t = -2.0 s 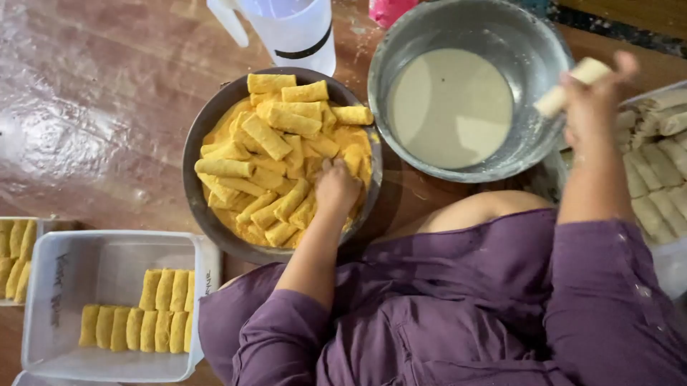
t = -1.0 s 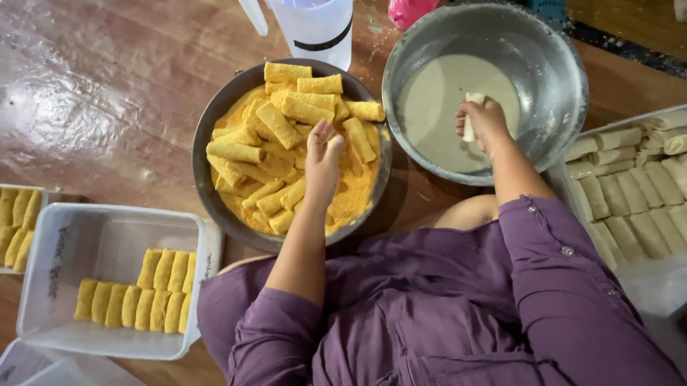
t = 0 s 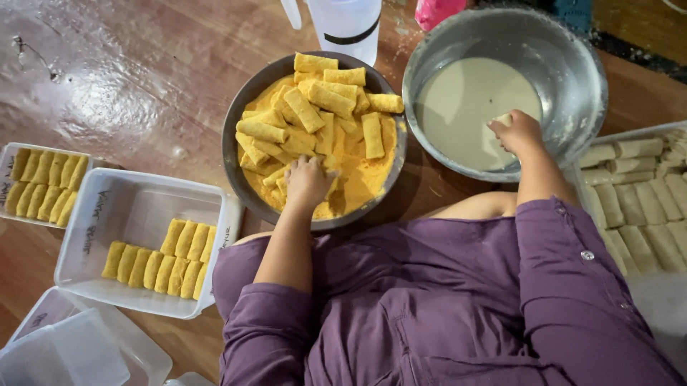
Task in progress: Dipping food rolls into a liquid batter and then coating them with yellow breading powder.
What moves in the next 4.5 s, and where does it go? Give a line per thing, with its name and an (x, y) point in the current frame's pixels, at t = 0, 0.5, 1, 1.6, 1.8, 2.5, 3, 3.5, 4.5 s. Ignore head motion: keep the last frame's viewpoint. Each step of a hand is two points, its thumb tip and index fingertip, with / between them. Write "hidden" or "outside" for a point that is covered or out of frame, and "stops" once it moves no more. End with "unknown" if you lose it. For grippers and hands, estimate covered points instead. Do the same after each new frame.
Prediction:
food roll: (502, 122) (500, 122) (505, 122) (521, 118) (516, 132) (517, 132) (519, 122) (536, 122) (357, 175)
yellow breaded roll: hidden hidden hidden (322, 169) (266, 162) (259, 176) stops
yellow breaded roll: hidden hidden (350, 182) (350, 182) (350, 182) (356, 176) (355, 176) (279, 154) (275, 174)
left hand: (333, 178)/(320, 163) (349, 181)/(348, 179) (342, 174)/(331, 175) (316, 174)/(316, 164) (278, 163)/(264, 153) (355, 165)/(346, 173) (368, 178)/(354, 178) (282, 162)/(272, 164) (366, 186)/(353, 179)
right hand: (492, 124)/(500, 131) (489, 123)/(498, 130) (493, 123)/(502, 129) (506, 103)/(506, 123) (516, 104)/(507, 119) (506, 107)/(501, 123) (510, 106)/(513, 109) (537, 106)/(532, 108) (386, 130)/(386, 125)

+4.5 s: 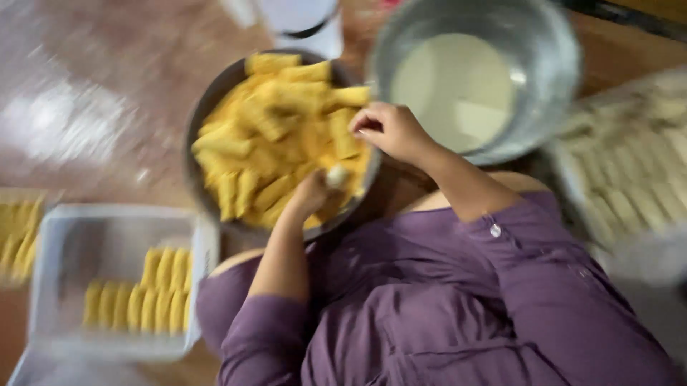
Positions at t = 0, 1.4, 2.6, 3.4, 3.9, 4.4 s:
food roll: (336, 177) (334, 173) (253, 128) stops
food roll: hidden (602, 116) (459, 63) (332, 187) stops
left hand: (345, 192)/(331, 185) (333, 172)/(333, 173) (238, 140)/(202, 146) (319, 146)/(315, 167) (325, 155)/(309, 160) (345, 182)/(328, 179)
right hand: (354, 135)/(353, 129) (608, 111)/(617, 97) (449, 64)/(456, 48) (340, 156)/(341, 150) (676, 169)/(670, 189) (609, 201)/(640, 195)

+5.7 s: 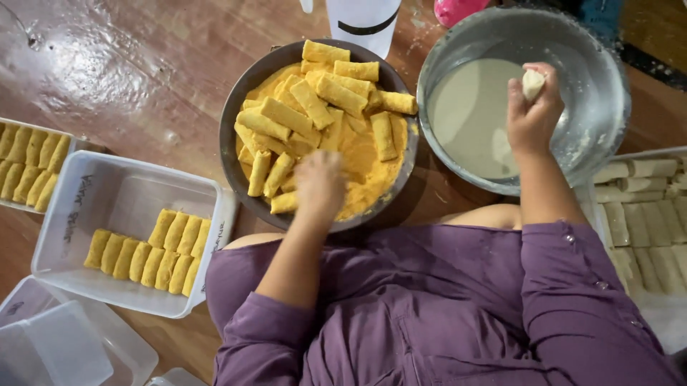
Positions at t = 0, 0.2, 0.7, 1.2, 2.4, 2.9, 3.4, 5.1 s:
food roll: (532, 84) (512, 126) (376, 185) (352, 162) (364, 186) (345, 158) (274, 155) (274, 174)
food roll: hidden hidden hidden hidden (553, 127) (487, 129) (529, 98) (366, 172)
left hand: (339, 179)/(333, 164) (381, 195)/(381, 184) (344, 159)/(345, 161) (360, 172)/(344, 165) (373, 181)/(365, 193) (352, 181)/(342, 164) (282, 156)/(241, 141) (357, 154)/(349, 150)
right hand: (517, 80)/(531, 67) (508, 129)/(522, 130) (382, 179)/(376, 170) (562, 158)/(564, 151) (550, 124)/(554, 116) (484, 115)/(488, 113) (519, 88)/(514, 99) unknown

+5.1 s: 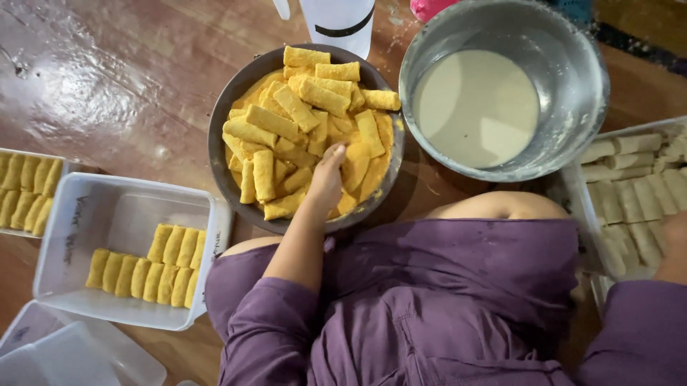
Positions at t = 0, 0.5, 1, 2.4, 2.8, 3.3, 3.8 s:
food roll: (354, 167) (353, 172) (359, 183) hidden hidden hidden hidden
food roll: hidden hidden (681, 161) (499, 106) (361, 183) (358, 165) (358, 178)
left hand: (344, 149)/(336, 147) (358, 163)/(336, 157) (376, 177)/(350, 168) (340, 175)/(346, 162) (336, 152)/(336, 162) (363, 159)/(343, 158) (363, 160)/(350, 159)

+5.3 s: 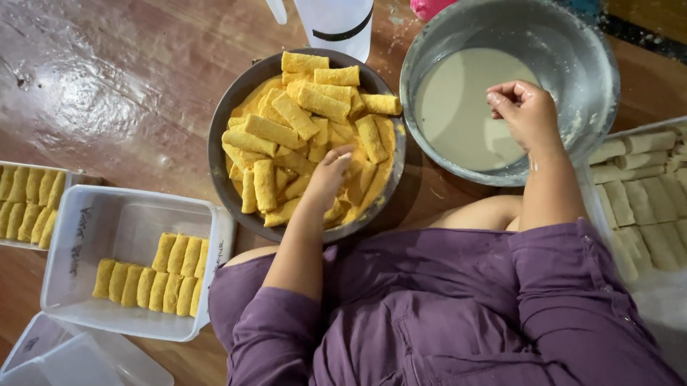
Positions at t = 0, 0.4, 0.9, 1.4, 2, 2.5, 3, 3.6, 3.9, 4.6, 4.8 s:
food roll: (362, 182) (362, 182) (362, 182) (362, 182) (368, 181) (355, 169) (356, 177) (112, 226) (125, 240) (146, 251) (146, 251)
left hand: (348, 158)/(350, 153) (344, 181)/(342, 161) (350, 166)/(338, 158) (334, 169)/(339, 160) (372, 194)/(357, 174) (368, 177)/(350, 166) (361, 190)/(354, 166) (115, 229)/(117, 210) (128, 244)/(122, 235) (187, 170)/(187, 174) (224, 135)/(229, 159)
right hand: (492, 96)/(491, 95) (487, 99)/(486, 97) (488, 102)/(487, 96) (488, 105)/(486, 98) (485, 110)/(484, 102) (483, 112)/(481, 104) (481, 116)/(482, 112) (484, 123)/(486, 125) (488, 123)/(492, 124) (472, 127)/(476, 126) (472, 127)/(473, 126)

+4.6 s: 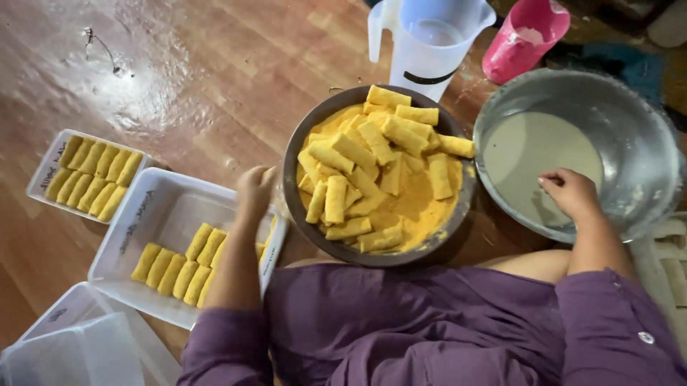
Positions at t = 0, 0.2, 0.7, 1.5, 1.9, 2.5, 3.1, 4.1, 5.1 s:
food roll: (354, 152) (354, 152) (354, 152) (354, 152) (354, 152) (354, 152) (354, 152) (357, 161) (260, 228)
yellow breaded roll: (331, 158) (331, 157) (340, 152) (398, 169) (383, 175) (176, 226) (184, 231) (185, 238) (185, 238)
left hand: (271, 171)/(268, 175) (322, 145)/(318, 167) (336, 150)/(324, 138) (407, 181)/(400, 158) (392, 210)/(380, 172) (179, 231)/(171, 217) (188, 227)/(177, 235) (355, 172)/(340, 144) (257, 226)/(257, 216)
right hand: (541, 181)/(542, 181) (543, 181)/(542, 180) (551, 173)/(551, 169) (550, 176)/(549, 172) (546, 179)/(546, 173) (563, 189)/(564, 185) (546, 190)/(548, 187) (538, 185)/(538, 182) (529, 194)/(531, 192)

